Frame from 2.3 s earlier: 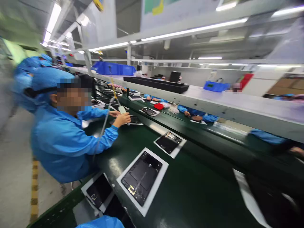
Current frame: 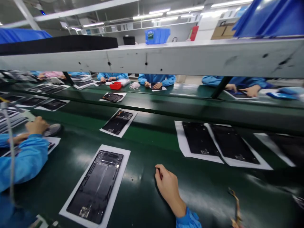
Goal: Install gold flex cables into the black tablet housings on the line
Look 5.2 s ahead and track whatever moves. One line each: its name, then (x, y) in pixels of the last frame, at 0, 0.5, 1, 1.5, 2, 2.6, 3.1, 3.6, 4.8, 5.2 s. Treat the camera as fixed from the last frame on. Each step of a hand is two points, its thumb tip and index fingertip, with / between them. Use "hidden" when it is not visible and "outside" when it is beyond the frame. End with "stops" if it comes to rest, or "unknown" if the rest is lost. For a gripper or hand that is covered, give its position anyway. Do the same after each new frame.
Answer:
black tablet housing on white sheet: (199, 139) (199, 139) (188, 172) (178, 204) (176, 219) stops
gold flex cable: (237, 206) (244, 210) (247, 213) outside (193, 201) (165, 184) stops
right hand: (159, 170)/(155, 168) (231, 216)/(229, 215) outside/(230, 220) outside (200, 194)/(196, 189) (163, 172)/(162, 172) (163, 174)/(166, 169) (162, 172)/(165, 169) (165, 171)/(167, 167) (177, 183)/(174, 185)

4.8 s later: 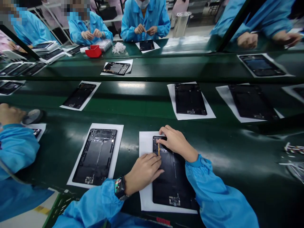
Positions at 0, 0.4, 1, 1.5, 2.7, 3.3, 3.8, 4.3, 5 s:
black tablet housing on white sheet: (172, 172) (172, 172) (172, 172) (172, 172) (172, 172) (172, 172) (156, 145) (132, 95) (104, 97)
black tablet housing on white sheet: (190, 99) (190, 99) (190, 99) (190, 99) (190, 99) (190, 99) (190, 99) (190, 99) (152, 95)
gold flex cable: (159, 149) (157, 152) (151, 155) (150, 156) (151, 157) (151, 160) (146, 132) hidden hidden
left hand: (162, 169)/(163, 162) (156, 169)/(160, 163) (154, 172)/(157, 152) (154, 174)/(157, 151) (154, 174)/(157, 152) (156, 155)/(156, 142) (145, 115)/(146, 115) (138, 85)/(136, 86) (154, 112)/(156, 113)
right hand: (160, 138)/(161, 135) (170, 147)/(167, 149) (162, 167)/(158, 170) (157, 167)/(156, 168) (161, 167)/(160, 168) (164, 164)/(162, 161) (195, 179)/(190, 175) unknown

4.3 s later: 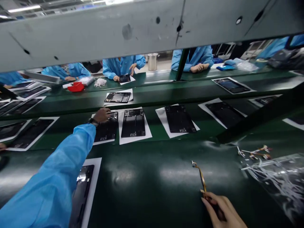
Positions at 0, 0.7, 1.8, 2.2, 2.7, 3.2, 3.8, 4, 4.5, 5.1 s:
black tablet housing on white sheet: (107, 128) (73, 138) stops
black tablet housing on white sheet: (133, 123) (129, 124) (162, 219) stops
gold flex cable: (201, 184) (203, 181) (154, 202) (147, 186) (147, 184) (146, 186) (148, 184) (148, 183) (148, 182) (143, 193)
left hand: (115, 116)/(114, 117) (130, 140)/(133, 139) (145, 217)/(151, 213) (146, 202)/(147, 203) (146, 203)/(149, 200) (145, 204)/(149, 200) (147, 206)/(150, 202) (147, 206)/(150, 201) (150, 216)/(150, 201) (138, 210)/(140, 207)

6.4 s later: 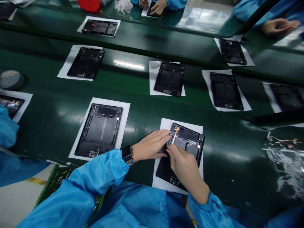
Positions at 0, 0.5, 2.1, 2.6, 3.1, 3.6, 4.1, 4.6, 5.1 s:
black tablet housing on white sheet: (182, 157) (182, 157) (196, 73) (236, 51) (236, 51) (236, 51) (236, 51) (164, 69) hidden
black tablet housing on white sheet: (170, 79) (170, 79) hidden (142, 70) (127, 55) (146, 69) (185, 150) stops
gold flex cable: (82, 55) (82, 55) (82, 55) (82, 55) (82, 55) (122, 54) (150, 53) (172, 53) (172, 38)
gold flex cable: (174, 136) (181, 142) hidden (223, 32) (223, 32) (196, 43) (180, 49) (170, 54) (172, 38)
gold flex cable: hidden hidden (232, 153) (232, 153) (232, 153) (239, 153) (246, 166) (239, 164) (231, 163)
left hand: (166, 156)/(174, 138) (166, 157)/(174, 138) (178, 60)/(177, 56) (139, 90)/(142, 88) (129, 74)/(125, 73) (132, 97)/(132, 99) (181, 172)/(175, 163) (140, 71)/(136, 68) (167, 110)/(163, 109)

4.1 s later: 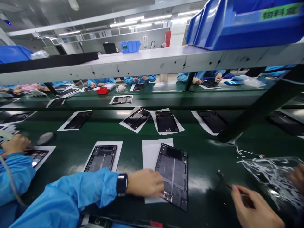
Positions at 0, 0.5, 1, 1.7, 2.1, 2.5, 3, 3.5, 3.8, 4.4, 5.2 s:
black tablet housing on white sheet: (137, 118) (136, 119) (111, 118) stops
black tablet housing on white sheet: (172, 175) (171, 175) (171, 175) (174, 187) (170, 177) (165, 168) (161, 168) stops
gold flex cable: (138, 112) (137, 113) (109, 115) stops
gold flex cable: (138, 112) (137, 113) (109, 115) stops
gold flex cable: (225, 182) (215, 180) (205, 178) (206, 182) (210, 184) (194, 180) (160, 150) (150, 150) (151, 151) (151, 150) (152, 153)
left hand: (162, 193)/(158, 186) (129, 120)/(126, 118) (147, 141)/(145, 141) (165, 151)/(163, 152) (162, 147)/(160, 148) (154, 143)/(153, 144) (160, 172)/(157, 153) (147, 158)/(150, 157) (146, 160)/(149, 161) (149, 157)/(153, 154) (150, 161)/(153, 159)

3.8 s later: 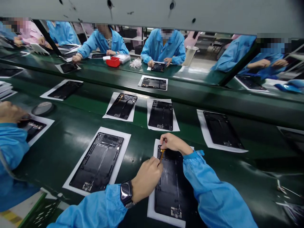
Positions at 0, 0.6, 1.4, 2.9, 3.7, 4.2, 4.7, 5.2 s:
gold flex cable: (162, 154) (163, 153) (164, 157) (165, 156) (163, 161) stops
left hand: (158, 168)/(161, 170) (165, 169)/(170, 165) (164, 173)/(167, 171) (167, 181)/(167, 173) (158, 178)/(163, 162) (158, 183)/(161, 161) stops
right hand: (162, 148)/(162, 145) (162, 149)/(165, 144) (163, 151)/(162, 146) (169, 145)/(168, 143) (171, 177)/(166, 178) (165, 176)/(162, 176) (160, 174)/(159, 175) (163, 175)/(162, 175)

